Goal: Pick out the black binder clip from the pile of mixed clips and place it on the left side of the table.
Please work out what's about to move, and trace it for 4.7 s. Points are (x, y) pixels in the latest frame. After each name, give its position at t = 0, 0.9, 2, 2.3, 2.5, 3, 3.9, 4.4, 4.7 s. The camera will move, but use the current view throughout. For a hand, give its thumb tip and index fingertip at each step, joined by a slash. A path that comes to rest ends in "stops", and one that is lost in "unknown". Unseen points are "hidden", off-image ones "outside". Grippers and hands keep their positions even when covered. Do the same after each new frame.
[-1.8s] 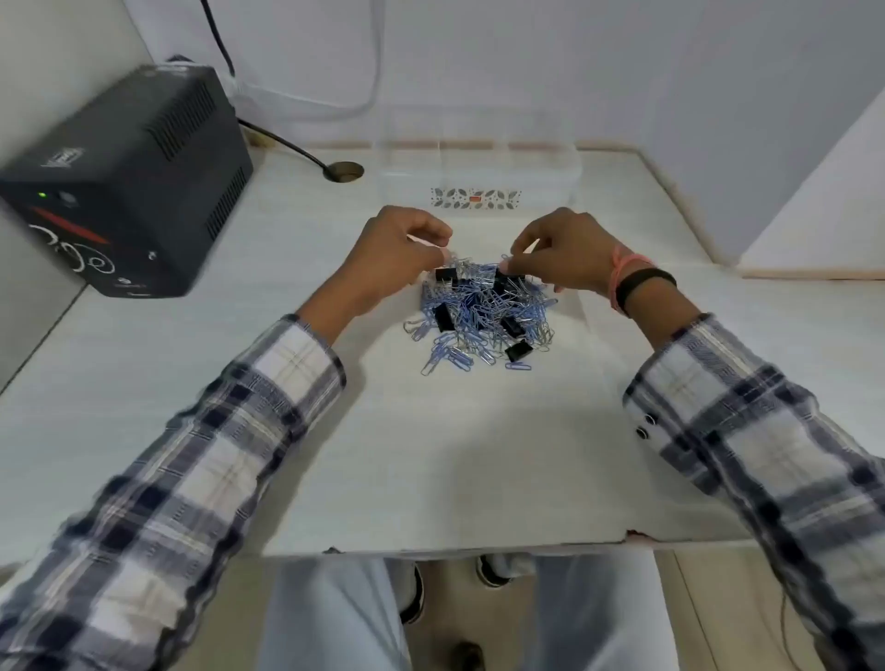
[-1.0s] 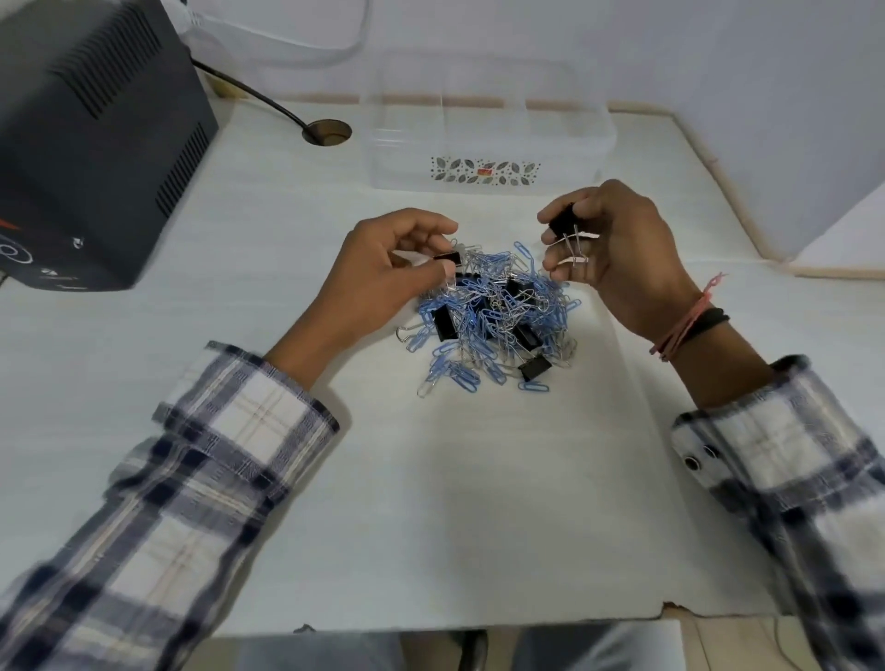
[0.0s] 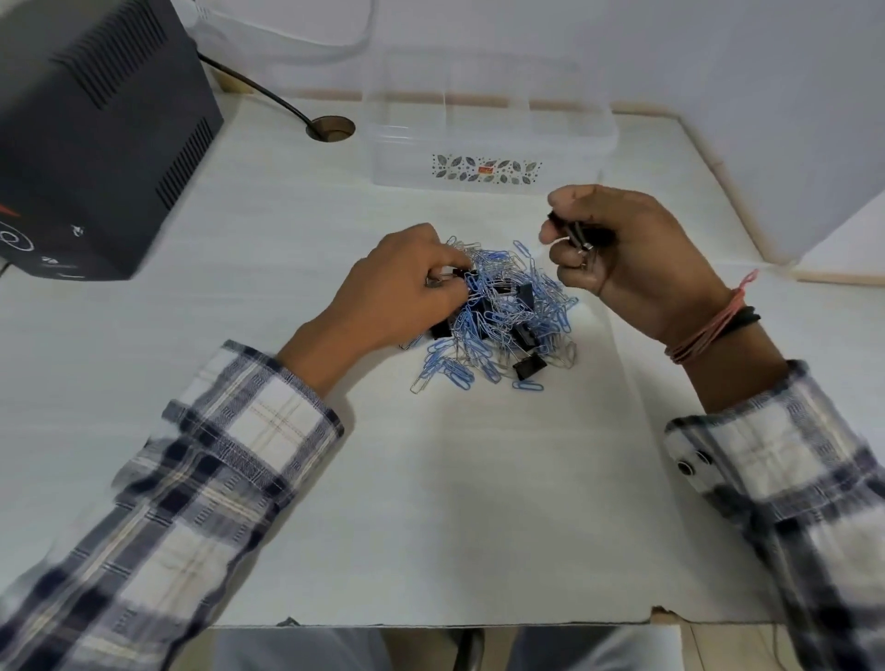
black binder clip: (595, 237) (590, 257) (591, 251) (587, 259) (580, 262) (586, 261) (391, 224) hidden hidden
black binder clip: (440, 328) (440, 328) (440, 328) (440, 328) (430, 318) (405, 198) hidden hidden hidden
black binder clip: (564, 226) (567, 256) (577, 248) (574, 251) (567, 253) (577, 247) (398, 209) hidden hidden
black binder clip: (462, 274) (454, 280) (410, 242) (400, 237) (393, 234) (376, 225) hidden hidden hidden
left hand: (464, 278)/(476, 260) (473, 285)/(458, 270) (444, 206)/(443, 209) (460, 323)/(443, 299) (456, 348)/(439, 313) (392, 181)/(422, 204) (322, 162)/(339, 181) (315, 154)/(332, 161) (440, 252)/(452, 234)
right hand: (558, 211)/(551, 212) (532, 284)/(540, 278) (556, 231)/(569, 220) (538, 223)/(544, 240) (533, 221)/(528, 249) (567, 198)/(549, 236) (369, 149)/(375, 177) (493, 170)/(478, 177) (539, 263)/(527, 255)

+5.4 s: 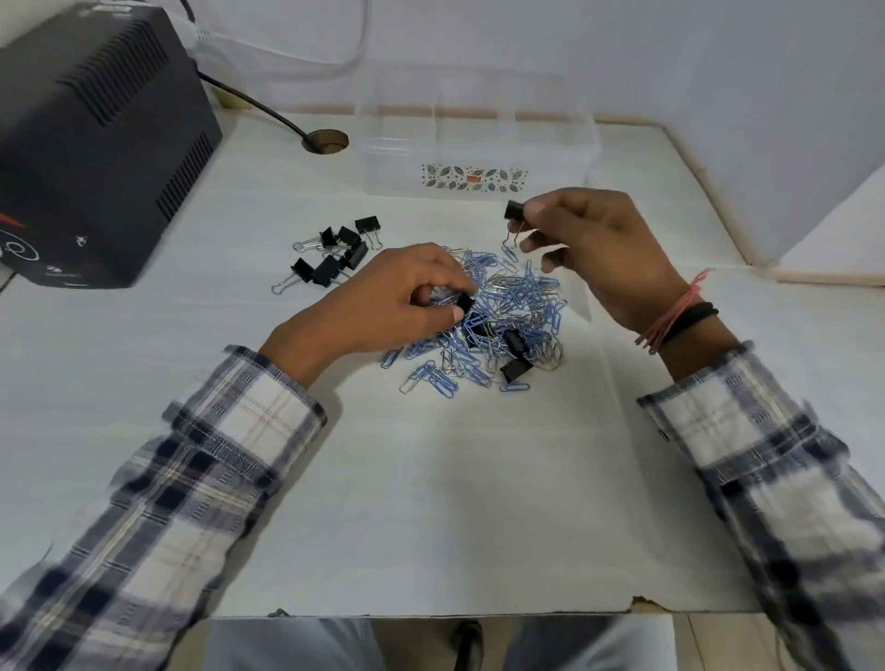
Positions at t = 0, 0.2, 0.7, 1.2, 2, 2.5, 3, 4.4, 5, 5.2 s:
black binder clip: (516, 369) (516, 369) (516, 369) (516, 369) (516, 369) (516, 369) (516, 369) (510, 364) (505, 356) (504, 353)
black binder clip: (514, 342) (514, 342) (514, 342) (514, 342) (522, 339) (524, 297) (560, 244) hidden hidden hidden
black binder clip: (516, 212) (532, 223) hidden hidden hidden hidden hidden hidden hidden hidden
black binder clip: (465, 302) (461, 298) (422, 235) (427, 242) (436, 294) (445, 313) hidden hidden hidden hidden
black binder clip: hidden hidden (505, 264) (528, 218) (560, 295) (569, 267) (569, 260) hidden hidden hidden
black binder clip: hidden hidden hidden hidden hidden hidden (467, 322) (466, 322) (486, 320) (487, 323)
left hand: (460, 312)/(477, 289) (461, 311)/(467, 293) (426, 249)/(435, 229) (431, 255)/(441, 246) (474, 330)/(473, 313) (492, 346)/(495, 322) (382, 206)/(380, 231) (457, 334)/(476, 297) (478, 330)/(493, 303) (479, 331)/(493, 311)
right hand: (533, 211)/(518, 223) (544, 216)/(522, 215) (503, 273)/(507, 247) (537, 200)/(523, 222) (520, 362)/(514, 337) (525, 289)/(524, 293) (541, 201)/(546, 234) (525, 395)/(504, 367) (516, 330)/(510, 324) (511, 369)/(500, 344)

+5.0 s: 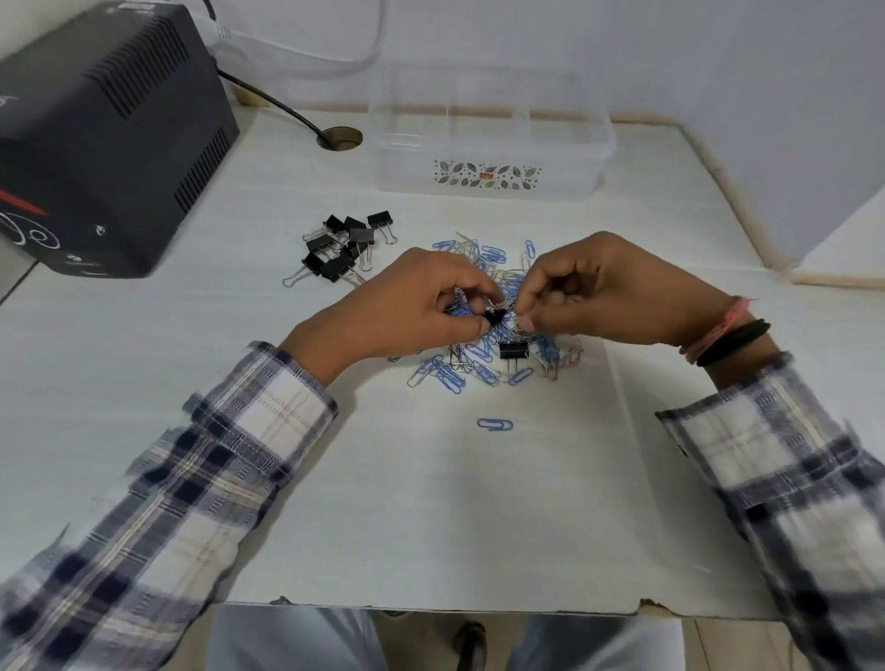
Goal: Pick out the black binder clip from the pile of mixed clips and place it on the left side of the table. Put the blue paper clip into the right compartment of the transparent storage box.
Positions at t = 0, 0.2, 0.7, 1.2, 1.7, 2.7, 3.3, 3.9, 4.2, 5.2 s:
black binder clip: (514, 351) (513, 349) (515, 343) (527, 281) (493, 256) (348, 239) hidden hidden hidden hidden
black binder clip: (495, 315) (496, 319) (461, 251) (439, 241) (437, 284) hidden hidden hidden hidden hidden
bunch of blue and silver paper clips: hidden hidden hidden hidden hidden hidden (484, 298) (489, 290) (502, 282) (563, 111)
left hand: (487, 326)/(503, 299) (488, 326)/(503, 307) (450, 248)/(463, 261) (443, 231)/(459, 237) (470, 271)/(475, 262) (381, 246)/(379, 232) (478, 322)/(479, 260) (475, 298)/(481, 283) (488, 272)/(486, 264) (554, 79)/(554, 92)
right hand: (525, 326)/(520, 319) (520, 365)/(509, 339) (515, 335)/(515, 324) (533, 278)/(524, 267) (521, 250)/(517, 235) (545, 245)/(541, 244) (511, 323)/(503, 276) (510, 308)/(508, 296) (533, 286)/(535, 284) (594, 80)/(589, 82)

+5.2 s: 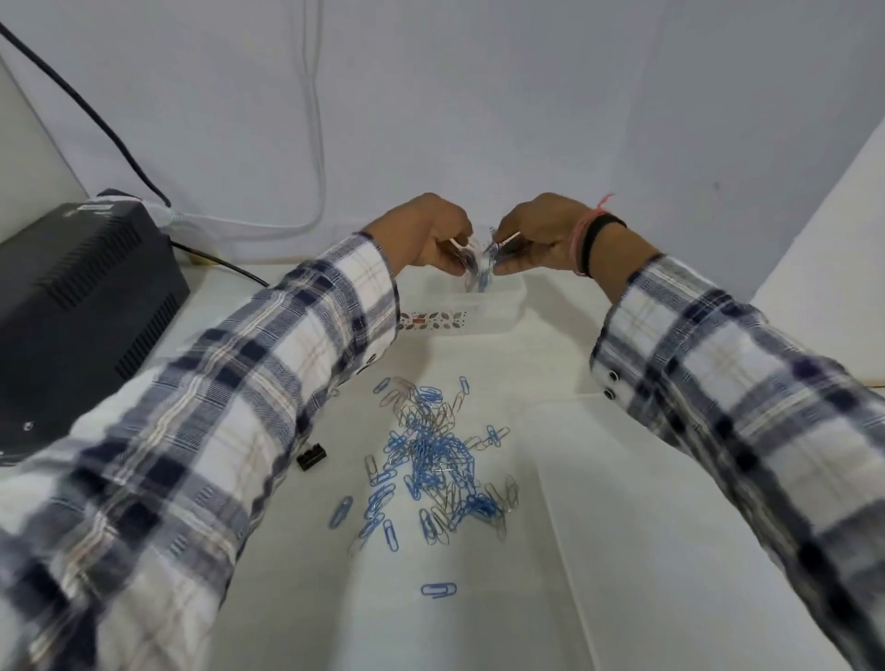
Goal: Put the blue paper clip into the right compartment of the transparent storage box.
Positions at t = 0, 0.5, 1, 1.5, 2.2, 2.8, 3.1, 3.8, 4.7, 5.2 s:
bunch of blue and silver paper clips: (480, 260) (481, 313) (481, 313) (481, 313) (481, 313) (481, 313) (481, 313) hidden hidden hidden
bunch of blue and silver paper clips: (433, 454) (433, 454) (433, 454) (433, 454) (424, 452) (426, 446) (427, 444) (479, 290) (482, 313) (482, 313)
left hand: (465, 244)/(468, 252) (437, 313)/(439, 311) (367, 391)/(404, 376) (336, 409)/(365, 386) (395, 497)/(411, 412) (407, 479)/(414, 453) (407, 467)/(410, 453) (453, 298)/(449, 288) (453, 291)/(456, 292) (369, 447)/(404, 438)
right hand: (497, 244)/(494, 244) (519, 336)/(512, 335) (497, 392)/(464, 388) (494, 400)/(448, 397) (438, 497)/(434, 432) (426, 468)/(425, 443) (446, 455)/(446, 456) (505, 301)/(503, 297) (521, 302)/(509, 302) (463, 496)/(435, 468)

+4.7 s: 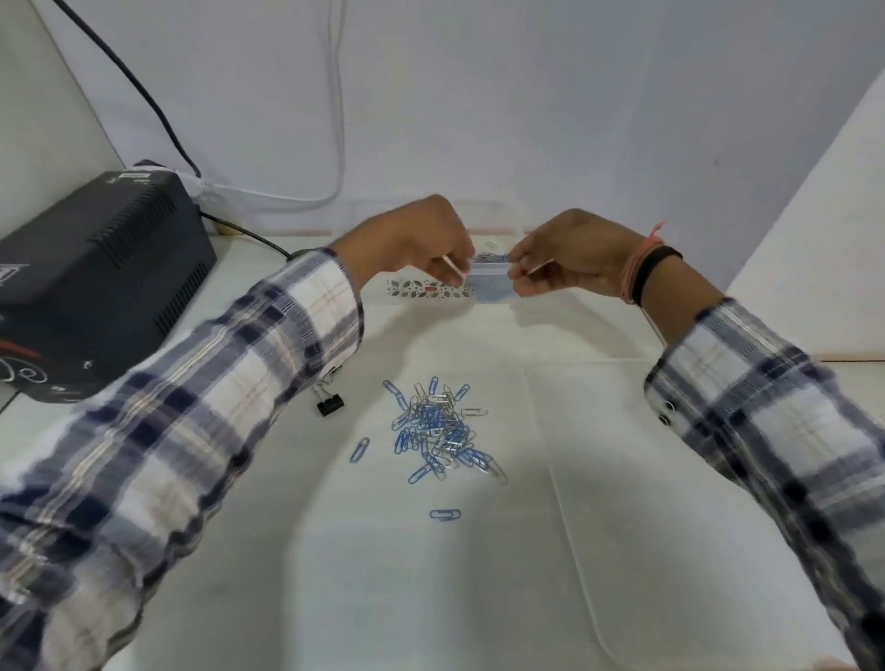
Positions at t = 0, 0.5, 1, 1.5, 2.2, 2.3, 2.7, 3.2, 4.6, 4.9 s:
bunch of blue and silver paper clips: (436, 429) (436, 429) (431, 430) (434, 419) (427, 403) (430, 401) (484, 363) (496, 349) (488, 282) (488, 282)
left hand: (464, 258)/(466, 261) (385, 394)/(416, 390) (370, 392)/(390, 362) (378, 457)/(394, 394) (402, 492)/(385, 417) (427, 493)/(393, 425) (468, 464)/(441, 413) (440, 420)/(440, 416) (456, 256)/(459, 256) (411, 386)/(424, 381)
right hand: (527, 270)/(515, 270) (468, 438)/(444, 416) (440, 472)/(447, 405) (420, 472)/(440, 389) (421, 424)/(415, 424) (430, 418)/(428, 415) (475, 376)/(474, 370) (491, 358)/(488, 354) (521, 298)/(519, 299) (470, 452)/(465, 421)

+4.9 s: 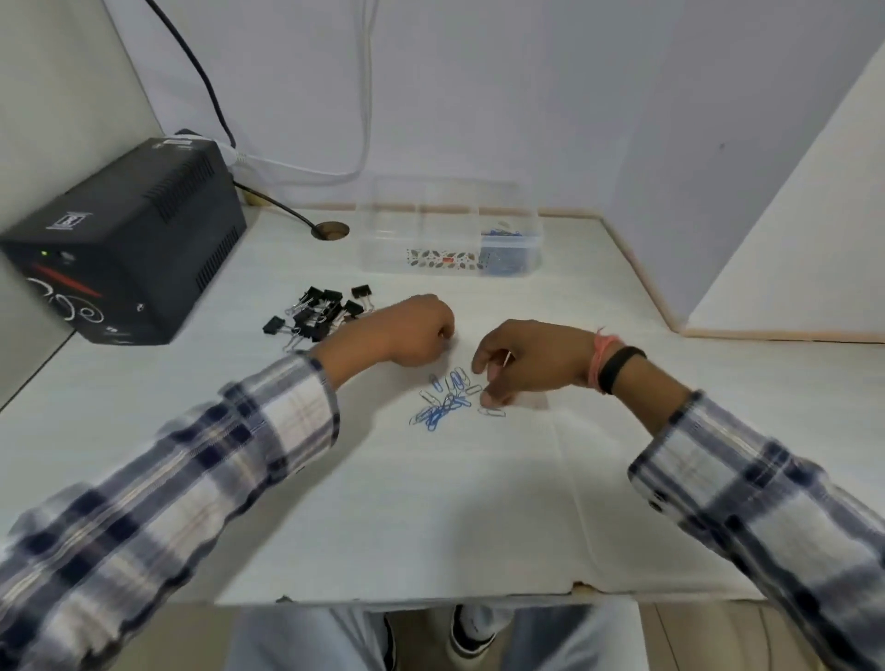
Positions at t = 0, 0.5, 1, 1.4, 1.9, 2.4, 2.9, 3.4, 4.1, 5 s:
small bunch of paper clips: (444, 401) (451, 386) (442, 388) (449, 380) (491, 328) (518, 319) (533, 328) (502, 374) hidden (527, 330)
blue paper clip: hidden hidden hidden hidden (470, 394) (478, 388) (480, 376) (447, 332) hidden (435, 323)
left hand: (429, 343)/(440, 341) (442, 407)/(443, 356) (410, 331)/(416, 325) (407, 340)/(410, 338) (464, 411)/(450, 369) (472, 395)/(477, 383) (460, 373)/(464, 377) (432, 339)/(436, 338) (469, 366)/(449, 369) (431, 321)/(421, 327)
right hand: (481, 401)/(477, 376) (459, 402)/(466, 358) (429, 403)/(458, 395) (451, 385)/(466, 389) (489, 321)/(482, 320) (513, 311)/(499, 310) (510, 307)/(515, 318) (466, 355)/(474, 376) (483, 369)/(492, 382) (524, 321)/(526, 329)

